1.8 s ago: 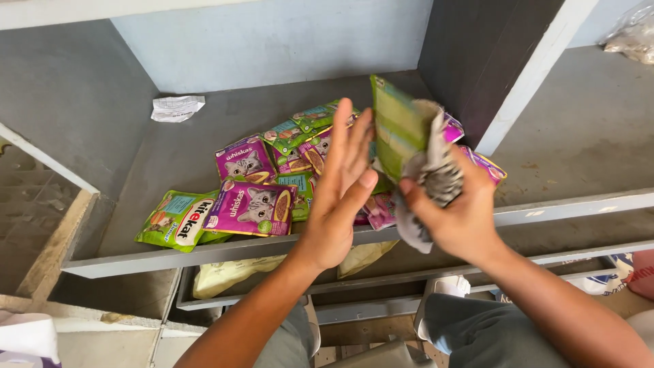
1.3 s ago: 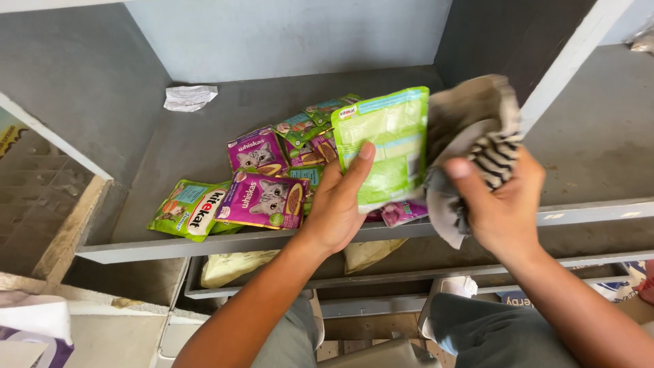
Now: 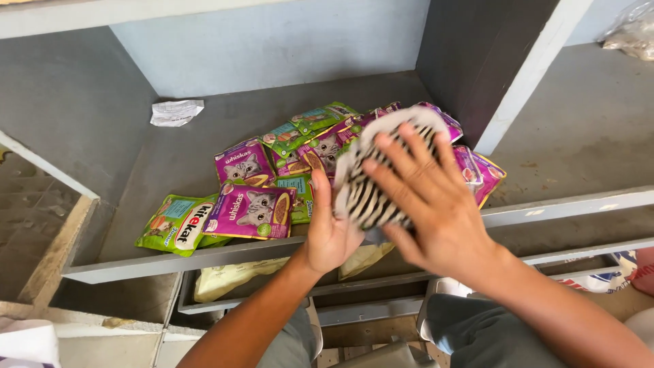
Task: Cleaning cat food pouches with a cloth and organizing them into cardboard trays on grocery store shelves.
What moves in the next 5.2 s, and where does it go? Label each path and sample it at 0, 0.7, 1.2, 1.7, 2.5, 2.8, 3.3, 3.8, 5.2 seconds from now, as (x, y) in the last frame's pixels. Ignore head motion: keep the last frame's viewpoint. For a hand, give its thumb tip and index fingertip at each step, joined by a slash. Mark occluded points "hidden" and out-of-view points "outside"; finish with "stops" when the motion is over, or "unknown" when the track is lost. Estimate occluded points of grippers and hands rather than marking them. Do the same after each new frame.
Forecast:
black-and-white striped cloth: (388, 172) (398, 162) (385, 171) (371, 197) (382, 173) (385, 173) (386, 172) (384, 180) (373, 195)
green Kitekat pouch: hidden (357, 180) (349, 170) (375, 144) (362, 146) (365, 143) (363, 156) (373, 144) (358, 145)
left hand: (313, 174)/(377, 150) (311, 174)/(375, 143) (317, 177)/(373, 149) (309, 175)/(373, 156) (309, 169)/(362, 125) (316, 171)/(362, 147) (322, 173)/(380, 160) (321, 171)/(382, 153) (315, 160)/(355, 141)
right hand: (382, 231)/(366, 168) (385, 216)/(375, 157) (381, 227)/(368, 168) (375, 234)/(356, 180) (378, 231)/(362, 175) (381, 233)/(362, 178) (383, 231)/(367, 174) (381, 227)/(367, 173) (376, 246)/(354, 196)

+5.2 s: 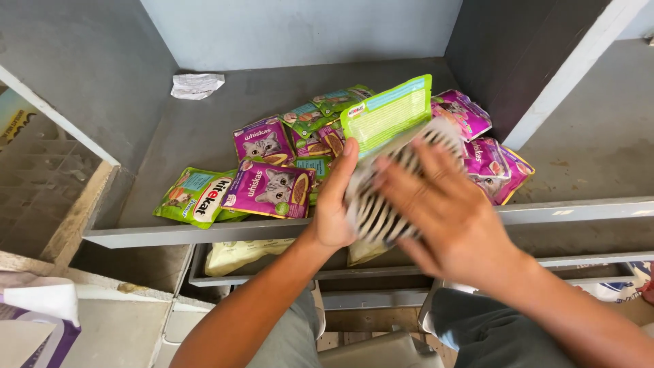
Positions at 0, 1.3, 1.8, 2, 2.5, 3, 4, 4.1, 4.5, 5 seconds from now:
black-and-white striped cloth: (403, 181) (400, 190) (397, 184) (401, 167) (384, 196) (399, 170) (415, 155) (424, 146) (418, 156) (400, 178)
green Kitekat pouch: (390, 128) (384, 125) (360, 121) (356, 120) (340, 116) (339, 116) (344, 121) (345, 123) (386, 147) (408, 130)
left hand: (344, 141)/(387, 124) (347, 144)/(386, 128) (330, 132)/(373, 100) (329, 132)/(377, 102) (299, 126)/(355, 86) (298, 127)/(354, 85) (301, 122)/(358, 84) (306, 122)/(360, 81) (320, 151)/(398, 137) (348, 154)/(412, 141)
right hand: (400, 234)/(383, 180) (397, 235)/(378, 181) (398, 238)/(374, 187) (398, 230)/(377, 178) (390, 240)/(364, 193) (406, 222)/(384, 172) (417, 205)/(399, 156) (427, 192)/(418, 143) (410, 207)/(402, 154) (400, 229)/(384, 169)

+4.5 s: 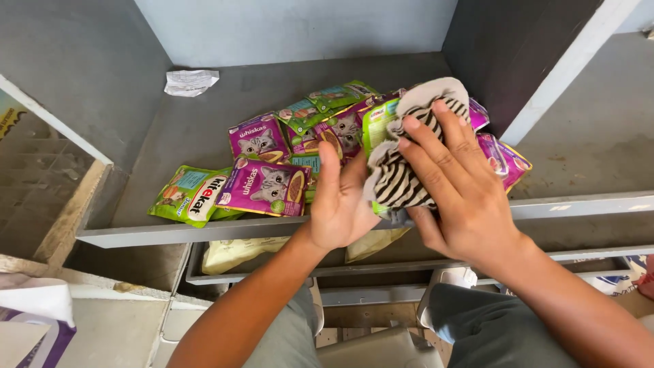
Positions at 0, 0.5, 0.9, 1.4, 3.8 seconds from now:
black-and-white striped cloth: (416, 151) (398, 174) (390, 170) (481, 175) (422, 177)
green Kitekat pouch: (383, 143) (406, 125) (381, 114) (448, 103) hidden
left hand: (316, 148)/(396, 132) (345, 150)/(410, 136) (308, 144)/(386, 110) (371, 116)/(358, 38) unknown
right hand: (408, 204)/(400, 150) (398, 226)/(381, 165) (382, 225)/(379, 160) (468, 168)/(471, 128) (421, 178)/(410, 152)

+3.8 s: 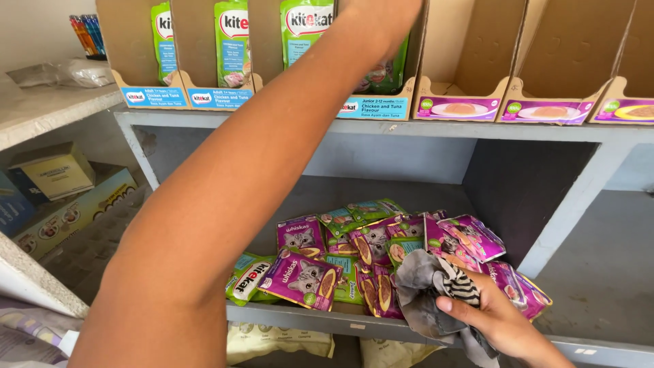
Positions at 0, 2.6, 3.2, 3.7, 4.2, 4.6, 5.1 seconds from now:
black-and-white striped cloth: (441, 302) (476, 295) (484, 318) (536, 263) (439, 271) (424, 292) (439, 266)
purple Whiskas pouch: (300, 281) (312, 265) (441, 263) (416, 257) (414, 259) (438, 249) hidden
right hand: (440, 302)/(430, 276) (493, 281)/(494, 272) (461, 302)/(463, 280) (570, 299)/(599, 253) (414, 322)/(421, 270) (413, 332)/(408, 279) (405, 315)/(416, 264)

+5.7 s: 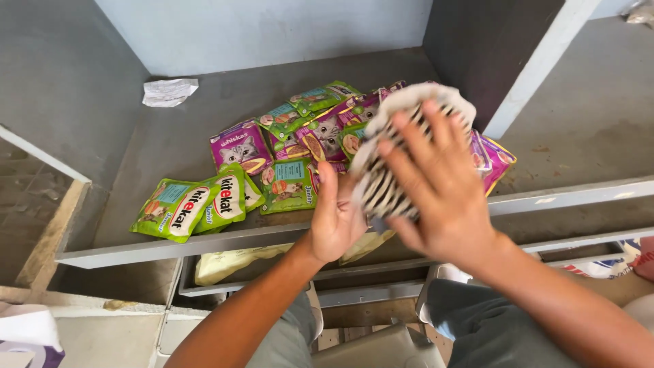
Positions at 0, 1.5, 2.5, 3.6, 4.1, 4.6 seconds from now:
black-and-white striped cloth: (411, 153) (408, 152) (397, 171) (412, 148) (395, 176) (408, 155)
left hand: (315, 169)/(387, 139) (315, 161)/(385, 136) (339, 171)/(390, 144) (325, 168)/(384, 142) (333, 167)/(385, 147) (300, 165)/(373, 125)
right hand: (379, 215)/(376, 153) (389, 219)/(378, 157) (381, 223)/(371, 162) (390, 217)/(380, 149) (382, 231)/(365, 167) (386, 219)/(379, 152)

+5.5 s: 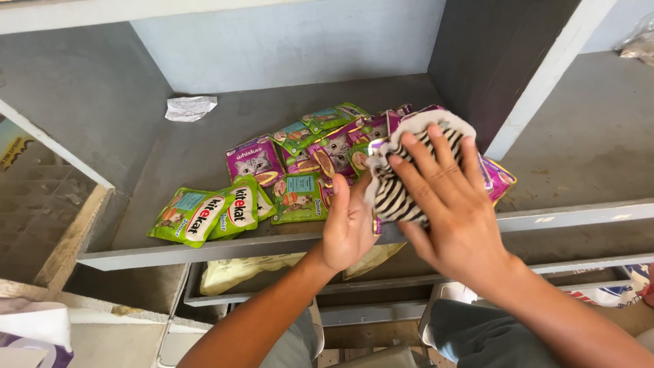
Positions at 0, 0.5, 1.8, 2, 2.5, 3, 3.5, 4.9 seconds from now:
black-and-white striped cloth: (417, 167) (406, 172) (403, 173) (398, 184) (389, 189) (379, 201) (390, 186) (391, 187)
purple Whiskas pouch: hidden hidden (393, 151) (393, 151) (383, 147) (376, 143) (375, 146) (374, 140)
left hand: (328, 178)/(396, 151) (330, 177)/(388, 158) (312, 172)/(383, 149) (321, 170)/(395, 161) (315, 167)/(381, 147) (312, 160)/(372, 145) (312, 162)/(374, 148) (344, 164)/(375, 154)
right hand: (398, 227)/(391, 167) (394, 229)/(377, 173) (395, 238)/(376, 178) (395, 244)/(370, 187) (390, 245)/(365, 189) (384, 256)/(353, 207) (389, 244)/(362, 188) (395, 248)/(365, 197)

